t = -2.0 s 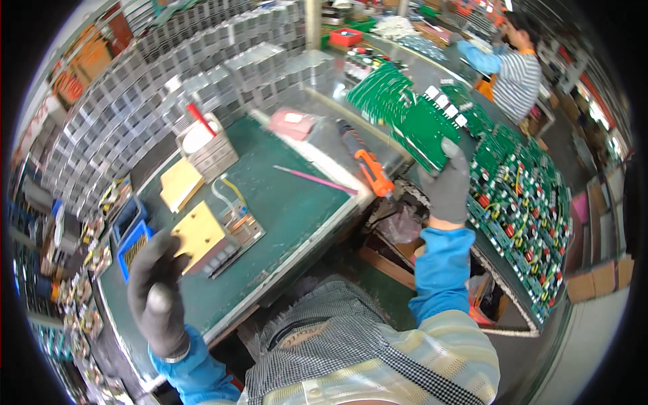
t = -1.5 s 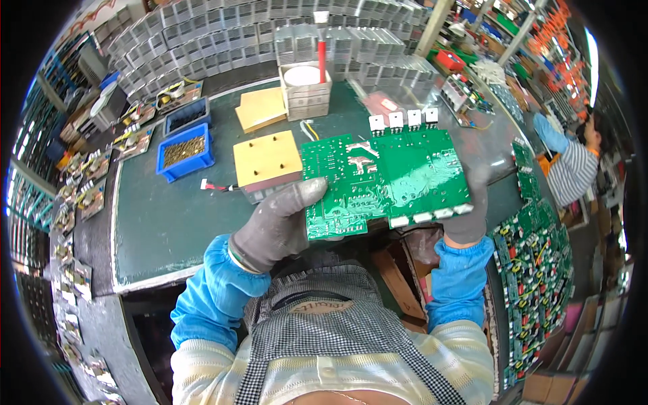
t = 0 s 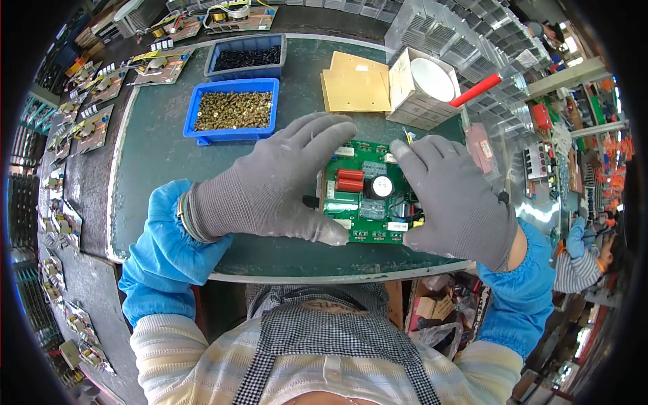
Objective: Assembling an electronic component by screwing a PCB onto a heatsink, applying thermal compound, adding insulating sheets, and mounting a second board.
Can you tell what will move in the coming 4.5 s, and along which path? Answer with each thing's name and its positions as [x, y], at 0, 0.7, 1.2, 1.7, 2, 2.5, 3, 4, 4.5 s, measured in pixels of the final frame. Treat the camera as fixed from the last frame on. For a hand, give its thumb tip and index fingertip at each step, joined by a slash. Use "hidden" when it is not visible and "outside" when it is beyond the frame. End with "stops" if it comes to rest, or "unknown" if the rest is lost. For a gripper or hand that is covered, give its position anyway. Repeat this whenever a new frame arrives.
green circuit board with red capacitors: [377, 192] [374, 192] [395, 185] [379, 195] [376, 195] [376, 194] [374, 194] [370, 189] [376, 193]
left hand: [335, 248]/[348, 123] [337, 243]/[346, 135] [323, 249]/[334, 105] [352, 252]/[361, 128] [347, 248]/[356, 138] [348, 247]/[354, 137] [349, 251]/[354, 136] [346, 241]/[350, 133] [352, 242]/[351, 138]
right hand: [415, 223]/[404, 145] [413, 228]/[398, 145] [430, 225]/[420, 139] [415, 229]/[405, 145] [413, 227]/[402, 146] [410, 222]/[400, 146] [381, 259]/[398, 149] [379, 237]/[383, 140] [373, 241]/[369, 145]

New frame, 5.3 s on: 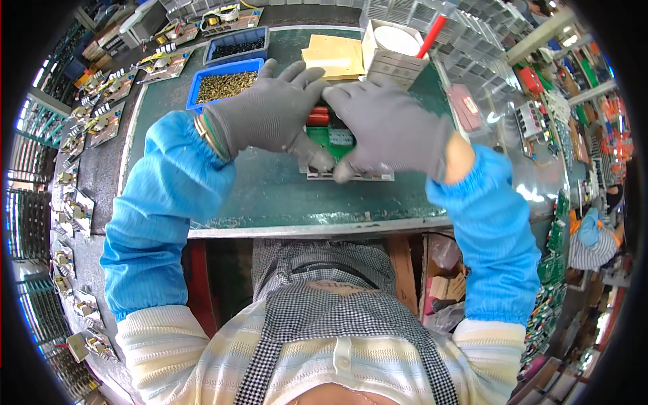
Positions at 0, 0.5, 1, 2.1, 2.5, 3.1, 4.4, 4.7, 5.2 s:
red and black cable with white connector: hidden [256, 142] [259, 114] [291, 132] [295, 130] [293, 129] [283, 115] [289, 123] [292, 125]
left hand: [315, 168]/[322, 80] [249, 106]/[251, 84] [265, 128]/[274, 122] [297, 125]/[294, 126] [298, 118]/[299, 120] [294, 118]/[301, 117] [277, 128]/[271, 113] [272, 131]/[269, 119] [267, 127]/[267, 116]
right hand: [341, 168]/[340, 107] [334, 166]/[316, 87] [343, 164]/[314, 89] [332, 170]/[312, 95] [335, 170]/[319, 98] [333, 174]/[319, 99] [322, 174]/[321, 124] stops

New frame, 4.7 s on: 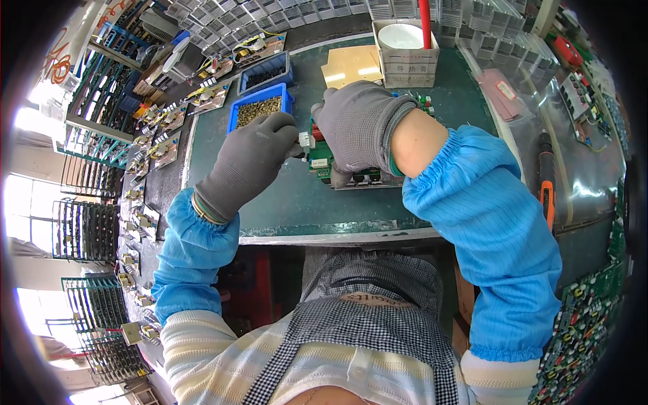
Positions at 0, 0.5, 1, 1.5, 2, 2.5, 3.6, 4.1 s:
red and black cable with white connector: [302, 142] [306, 143] [302, 155] [304, 150] [303, 149] [311, 136] [346, 131] [334, 132]
left hand: [294, 149]/[290, 140] [290, 147]/[289, 137] [301, 147]/[291, 140] [313, 144]/[306, 136] [305, 147]/[299, 132] [309, 152]/[306, 137] [324, 170]/[325, 169] [306, 166]/[307, 163]
right hand: [342, 185]/[341, 137] [344, 184]/[343, 138] [345, 184]/[347, 145] [346, 179]/[354, 140] [344, 181]/[350, 141] [351, 181]/[340, 113] [364, 178]/[337, 111] [360, 182]/[329, 107]

